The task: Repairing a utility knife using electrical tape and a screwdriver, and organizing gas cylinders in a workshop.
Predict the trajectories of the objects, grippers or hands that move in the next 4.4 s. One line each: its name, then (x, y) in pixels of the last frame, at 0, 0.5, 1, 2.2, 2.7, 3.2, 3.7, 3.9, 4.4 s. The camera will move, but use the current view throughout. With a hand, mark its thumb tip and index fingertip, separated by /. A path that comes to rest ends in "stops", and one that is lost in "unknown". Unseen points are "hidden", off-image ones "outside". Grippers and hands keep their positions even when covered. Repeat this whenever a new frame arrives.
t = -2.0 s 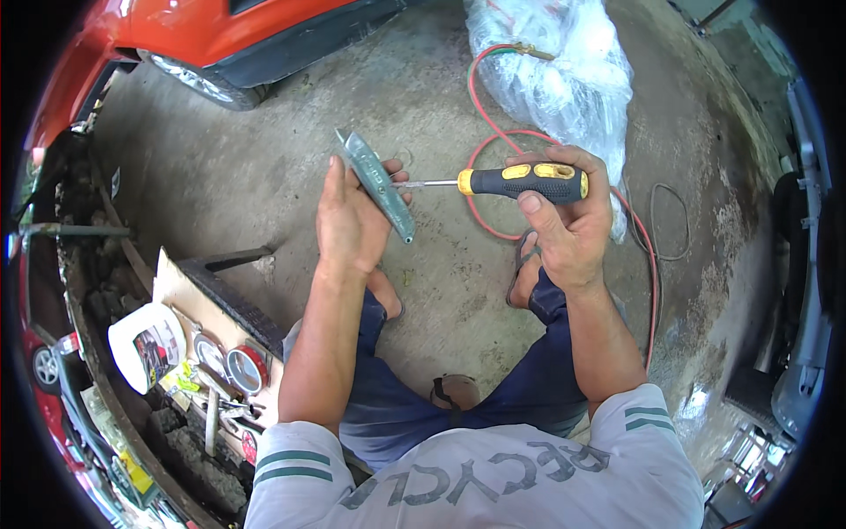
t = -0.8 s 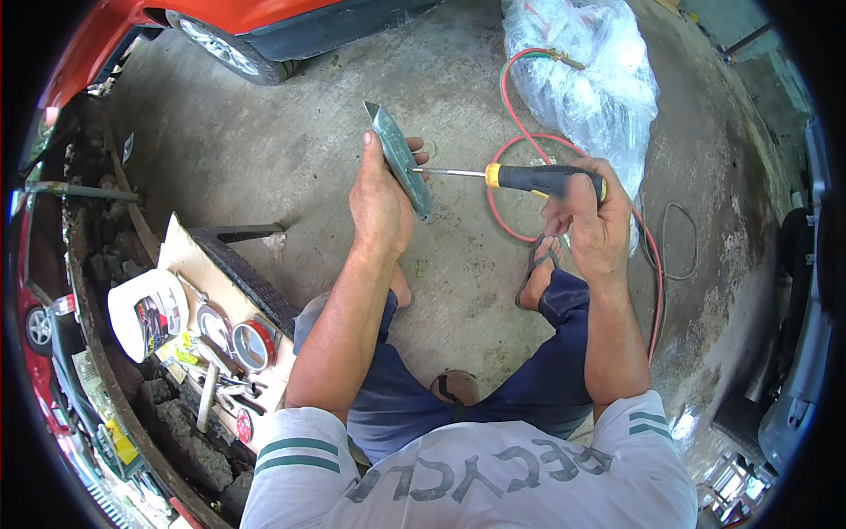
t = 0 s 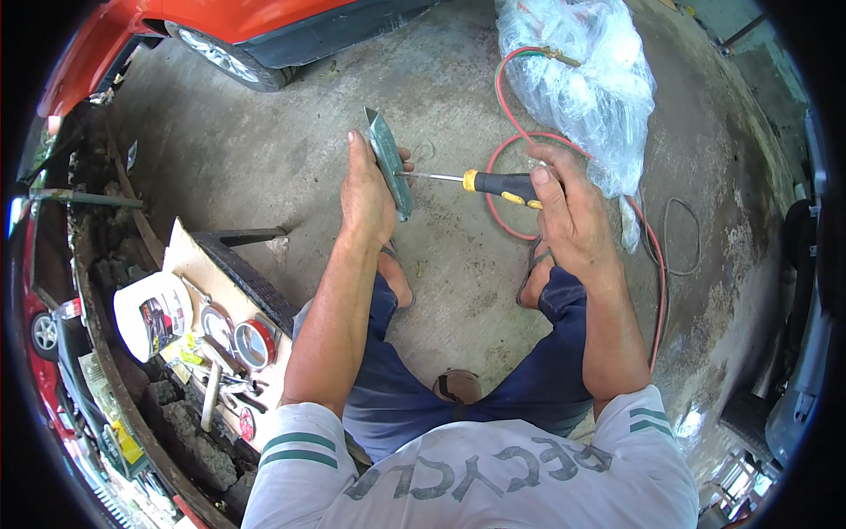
grey-green metal utility knife: (389, 163) (424, 175) (257, 375) (213, 350) (213, 350) hidden hidden hidden hidden
black and yellow screwdriver: (496, 184) (495, 177) (346, 228) (200, 351) hidden hidden hidden hidden hidden
red and green gas hose with torch: (518, 130) (518, 130) (518, 130) (518, 130) (518, 130) (510, 69) hidden hidden hidden
left hand: (348, 134)/(398, 142) (388, 137)/(418, 144) (256, 390)/(246, 334) (225, 427)/(217, 420) (386, 366)/(371, 343) (412, 335)/(409, 291) (429, 330)/(421, 299) (611, 155)/(584, 109) unknown
right hand: (526, 194)/(530, 162) (551, 173)/(551, 147) (435, 194)/(423, 166) (598, 213)/(601, 186) (607, 165)/(604, 165) (480, 79)/(490, 85) (702, 24)/(693, 28) unknown

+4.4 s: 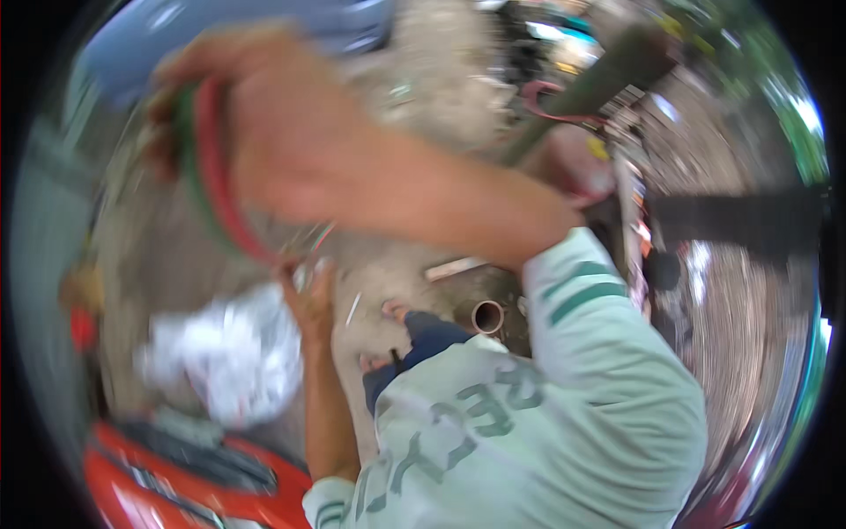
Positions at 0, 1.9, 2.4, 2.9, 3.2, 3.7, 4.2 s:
red and green gas hose with torch: (205, 159) (501, 101) (494, 126) (533, 148) (461, 200) (436, 266) (426, 320)
left hand: (324, 266)/(298, 260) (368, 51)/(368, 42) (338, 178)/(339, 171) (319, 238)/(316, 239) (408, 226)/(406, 226) (443, 233)/(442, 228) (405, 231)/(406, 218)
right hand: (176, 63)/(168, 74) (694, 82)/(681, 79) unknown

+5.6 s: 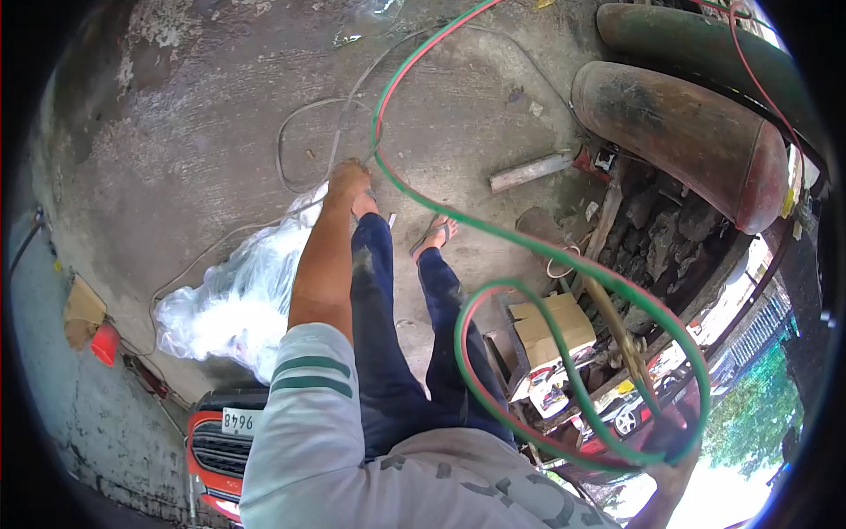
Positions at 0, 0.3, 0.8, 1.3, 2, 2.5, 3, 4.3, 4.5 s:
red and green gas hose with torch: (595, 364) (510, 296) (322, 303) (253, 335) hidden hidden (697, 446) (703, 440) (702, 495)
thin grey electrical cord: (330, 156) (328, 210) (390, 409) (346, 420) (335, 392) hidden hidden hidden hidden
left hand: (357, 169)/(346, 162) (336, 220)/(330, 229) (388, 422)/(388, 410) (229, 383)/(241, 326) unknown
right hand: (640, 459)/(675, 402) (540, 358)/(564, 314) (333, 373)/(316, 308) (291, 385)/(281, 349) (370, 409)/(359, 373) unknown

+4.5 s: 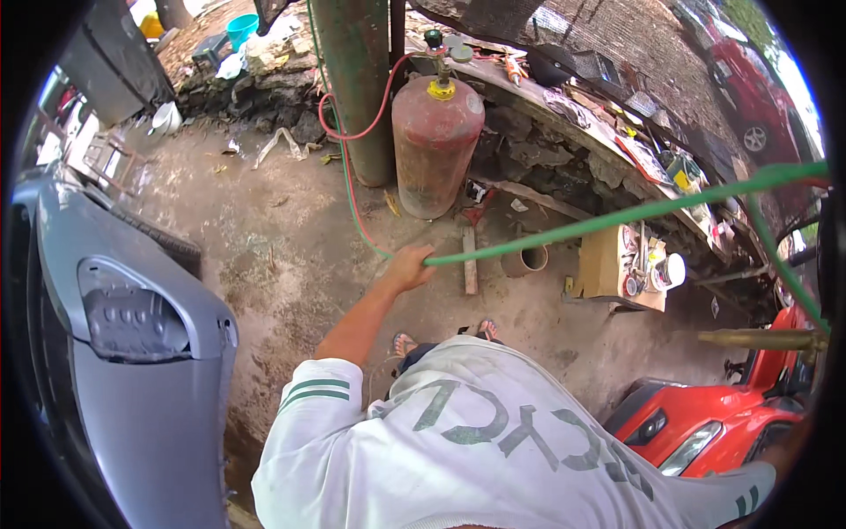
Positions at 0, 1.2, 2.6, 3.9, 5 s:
red and green gas hose with torch: (648, 212) (379, 127) outside outside outside
left hand: (428, 269)/(430, 256) (385, 86)/(379, 33) outside outside outside
right hand: (808, 156)/(797, 128) (393, 43)/(383, 20) outside outside outside

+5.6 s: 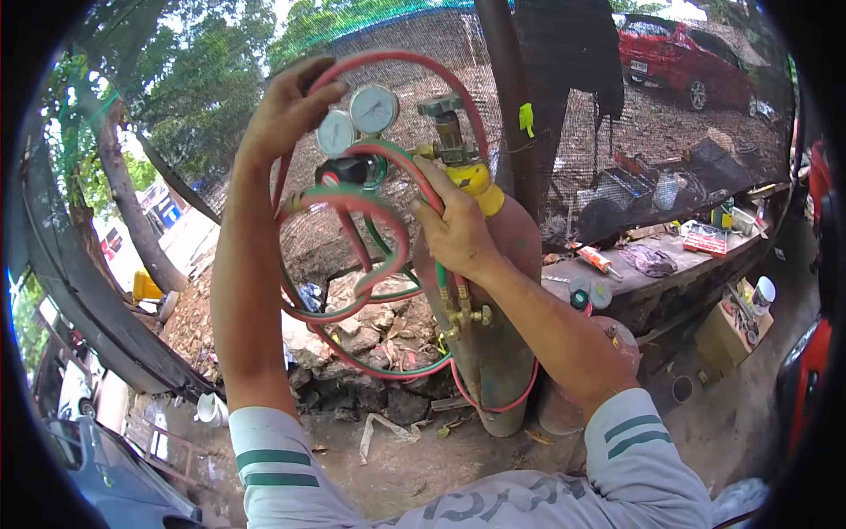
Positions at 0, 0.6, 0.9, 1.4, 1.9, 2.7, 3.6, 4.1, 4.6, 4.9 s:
red and green gas hose with torch: (370, 212) (375, 266) (402, 324) (430, 322) (430, 322) (432, 331) (430, 479) (484, 387) (420, 256) (412, 250)
left hand: (332, 79)/(329, 69) (303, 252)/(293, 240) (343, 294)/(334, 290) (370, 430)/(363, 433) (444, 480)/(429, 477) (449, 427)/(442, 423) (417, 522)/(390, 508) (310, 321)/(303, 323) (325, 290)/(330, 284) (370, 330)/(355, 313)
right hand: (416, 202)/(419, 158) (402, 198)/(407, 157) (397, 217)/(406, 155) (592, 385)/(593, 368) (641, 512)/(644, 509) (654, 490)/(660, 484) outside/(484, 513) (542, 450)/(537, 437) (450, 63)/(452, 54) (437, 83)/(434, 81)

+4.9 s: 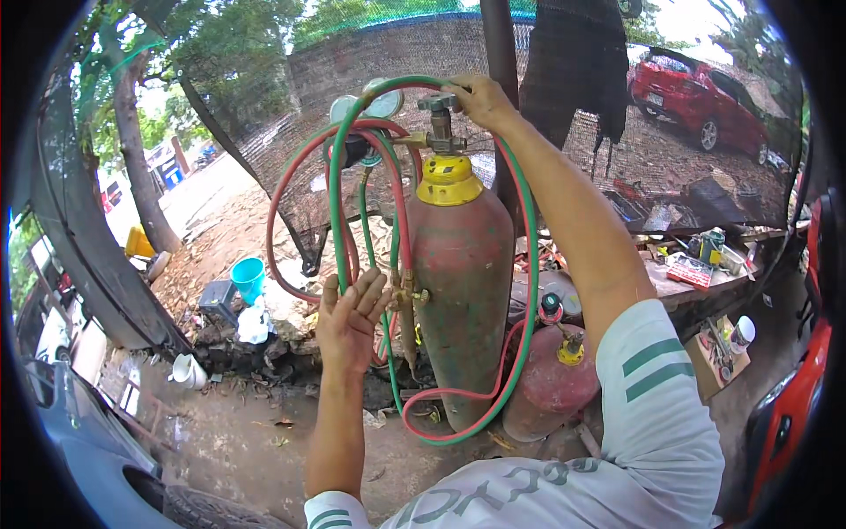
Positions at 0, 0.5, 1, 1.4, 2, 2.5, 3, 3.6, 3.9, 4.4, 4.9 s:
red and green gas hose with torch: (397, 225) (405, 233) (402, 308) (402, 308) (402, 308) (402, 308) (402, 308) (402, 308) (402, 308) hidden hidden
left hand: (349, 287)/(339, 273) (394, 307)/(386, 292) (300, 363)/(324, 334) (471, 474)/(471, 459) (519, 493)/(521, 490) (554, 442)/(551, 432) (618, 458)/(604, 450) (645, 474)/(639, 477) (679, 457)/(670, 460) (712, 418)/(707, 419) (717, 403)/(710, 402)
right hand: (442, 84)/(441, 82) (477, 119)/(465, 109) (584, 331)/(590, 311) outside (638, 525)/(634, 527) outside (672, 503)/(668, 509) (675, 498)/(672, 501) (686, 493)/(684, 497) (707, 472)/(705, 475) (696, 462)/(690, 465)

